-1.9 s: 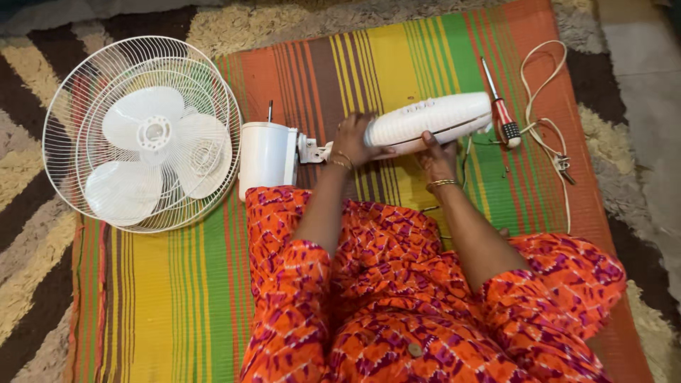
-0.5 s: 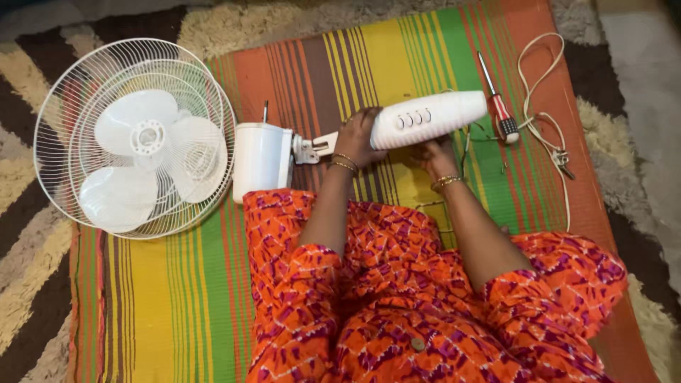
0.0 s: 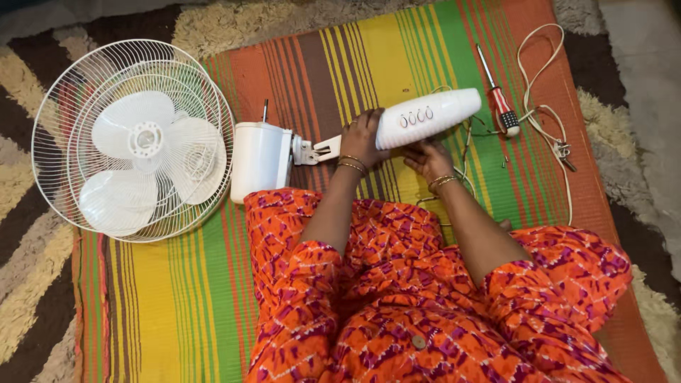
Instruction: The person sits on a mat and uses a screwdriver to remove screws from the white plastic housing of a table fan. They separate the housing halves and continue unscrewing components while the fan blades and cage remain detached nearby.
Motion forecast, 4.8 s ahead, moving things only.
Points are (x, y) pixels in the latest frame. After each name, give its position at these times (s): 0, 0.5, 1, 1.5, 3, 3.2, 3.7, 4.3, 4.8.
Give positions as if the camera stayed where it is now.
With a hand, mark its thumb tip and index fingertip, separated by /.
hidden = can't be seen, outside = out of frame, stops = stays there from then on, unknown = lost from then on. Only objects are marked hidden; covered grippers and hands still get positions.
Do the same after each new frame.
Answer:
white plastic fan stand housing: (417, 120) (418, 123) (417, 124) (420, 118) (412, 119) (410, 111) (408, 108) (401, 101) (396, 102)
screwdriver with stars-and-stripes handle: (499, 98) (499, 98) (499, 98) (499, 98) (499, 98) (499, 98) (505, 101) (529, 63) (424, 137)
left hand: (390, 156)/(381, 110) (385, 153)/(381, 108) (386, 152)/(382, 110) (393, 154)/(381, 114) (388, 131)/(378, 104) (377, 115)/(371, 102) (371, 105)/(369, 103) (367, 101)/(363, 106) (363, 101)/(360, 107)
right hand: (421, 141)/(418, 137) (403, 146)/(401, 142) (404, 145)/(400, 143) (407, 145)/(406, 135) (415, 141)/(419, 135) (422, 139)/(426, 128) (502, 128)/(521, 119) (539, 88)/(555, 93) (435, 158)/(457, 150)

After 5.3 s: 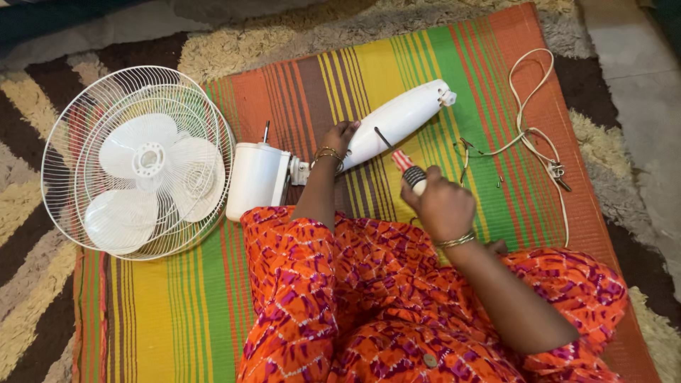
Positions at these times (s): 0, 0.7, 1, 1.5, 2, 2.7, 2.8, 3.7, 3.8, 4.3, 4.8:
white plastic fan stand housing: (392, 121) (392, 111) (392, 110) (389, 110) (389, 108) (386, 106) (386, 106) (388, 114) stops
screwdriver with stars-and-stripes handle: (401, 159) (398, 147) (404, 150) (402, 146) (400, 145) (420, 141) (416, 142) (412, 156) (412, 156) (406, 143) (405, 147)
left hand: (358, 121)/(355, 127) (383, 151)/(365, 111) (383, 152)/(364, 112) (373, 151)/(364, 108) (373, 148)/(362, 108) (372, 145)/(357, 108) (372, 144)/(358, 108) (371, 154)/(364, 114) stops
right hand: (402, 180)/(432, 186) (406, 176)/(415, 160) (418, 179)/(420, 151) (412, 171)/(411, 159) (414, 175)/(405, 156) (433, 164)/(427, 151) (429, 164)/(426, 152) (434, 156)/(423, 160) (433, 157)/(424, 159) (420, 162)/(412, 142) (413, 157)/(407, 140)

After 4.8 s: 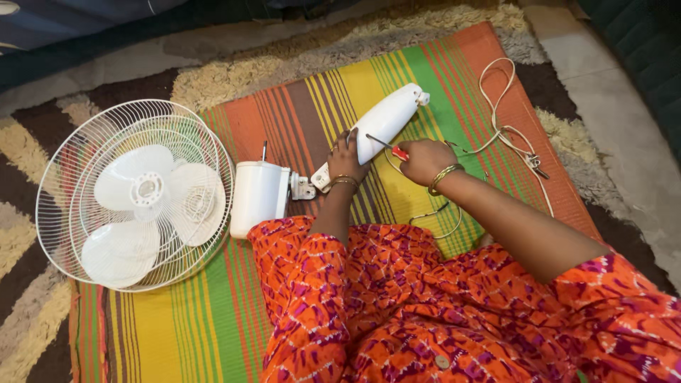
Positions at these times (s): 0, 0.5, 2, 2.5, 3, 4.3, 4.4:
white plastic fan stand housing: (379, 127) (379, 126) (378, 127) (380, 135) (396, 158) (407, 151) (410, 151)
screwdriver with stars-and-stripes handle: (399, 153) (403, 158) (410, 171) (453, 165) (461, 159) (462, 167) (462, 167)
left hand: (368, 167)/(353, 128) (370, 166)/(356, 128) (367, 167)/(358, 128) (370, 149)/(341, 137) (383, 172)/(361, 154) (379, 180)/(355, 150) (381, 182)/(355, 151)
right hand: (407, 162)/(399, 147) (411, 164)/(408, 157) (417, 186)/(420, 170) (457, 186)/(470, 171) (437, 170)/(464, 156) (411, 178)/(413, 147) (413, 180)/(413, 148)

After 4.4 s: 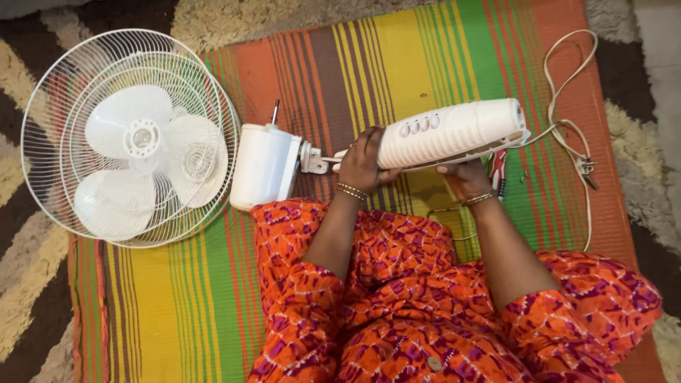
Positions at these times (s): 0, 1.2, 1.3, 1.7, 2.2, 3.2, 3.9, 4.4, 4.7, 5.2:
white plastic fan stand housing: (442, 138) (435, 138) (433, 135) (434, 136) (422, 122) (416, 131) (415, 131) (410, 126) (412, 118) (416, 117)
screwdriver with stars-and-stripes handle: (499, 164) (499, 164) (499, 164) (499, 164) (499, 164) (495, 159) (505, 153) (539, 134) (672, 105) (605, 131)
left hand: (403, 168)/(379, 130) (401, 169)/(383, 128) (405, 164)/(384, 125) (404, 173)/(391, 120) (374, 170)/(360, 135) (362, 176)/(362, 146) (361, 173)/(362, 138) (365, 167)/(357, 137) (371, 156)/(358, 133) (379, 157)/(367, 123)
right hand: (439, 172)/(446, 134) (443, 159)/(445, 133) (444, 151)/(448, 132) (449, 148)/(450, 137) (449, 144)/(449, 137) (487, 169)/(505, 155) (493, 161)/(518, 147) (534, 133)/(544, 130) (647, 136)/(680, 100) (592, 147)/(612, 132)

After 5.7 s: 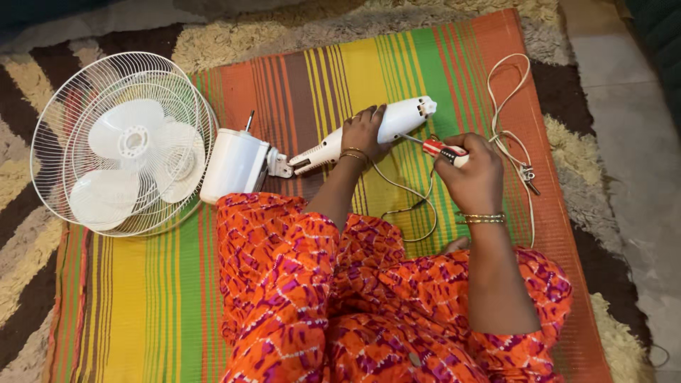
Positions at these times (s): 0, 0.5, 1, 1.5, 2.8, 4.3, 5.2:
screwdriver with stars-and-stripes handle: (432, 147) (421, 150) (411, 150) (406, 152) (401, 149) (417, 155) (414, 166)
left hand: (394, 146)/(382, 103) (392, 147)/(381, 105) (391, 147)/(381, 106) (391, 147)/(380, 108) (388, 145)/(378, 105) (386, 146)/(377, 105) (381, 142)/(366, 98)
right hand: (440, 157)/(450, 143) (425, 158)/(435, 145) (417, 161)/(427, 147) (406, 157)/(430, 159) (416, 169)/(405, 165) (423, 167)/(432, 137) (413, 177)/(420, 164)

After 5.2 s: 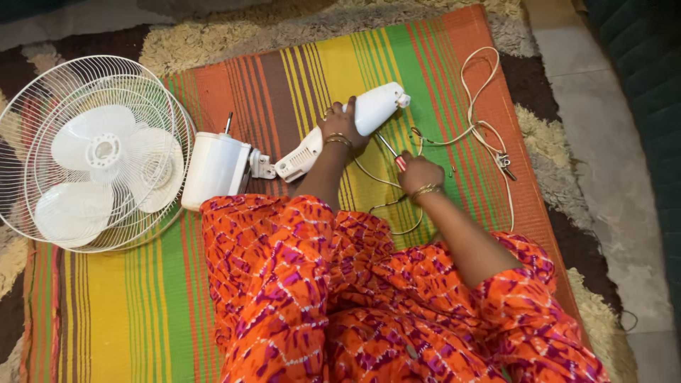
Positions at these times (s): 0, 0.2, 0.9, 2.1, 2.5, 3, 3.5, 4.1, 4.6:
white plastic fan stand housing: (349, 124) (345, 124) (344, 120) (345, 121) (346, 122) (350, 127) (363, 157) (373, 166) (370, 158)
screwdriver with stars-and-stripes handle: (400, 162) (402, 158) (401, 153) (398, 131) (414, 129) (460, 102) (437, 125) (439, 143) (439, 143)
left hand: (368, 140)/(350, 97) (364, 141)/(346, 96) (365, 134)/(342, 93) (367, 137)/(345, 96) (365, 137)/(344, 96) (365, 144)/(352, 100) (382, 171)/(371, 129) (329, 197)/(317, 159) (315, 181)/(318, 155)
right hand: (400, 173)/(405, 160) (410, 151)/(406, 165) (400, 174)/(415, 142) (404, 143)/(404, 139) (431, 155)/(429, 159) (465, 122)/(458, 116) (437, 151)/(432, 148) (433, 156)/(427, 163) (412, 160)/(420, 147)

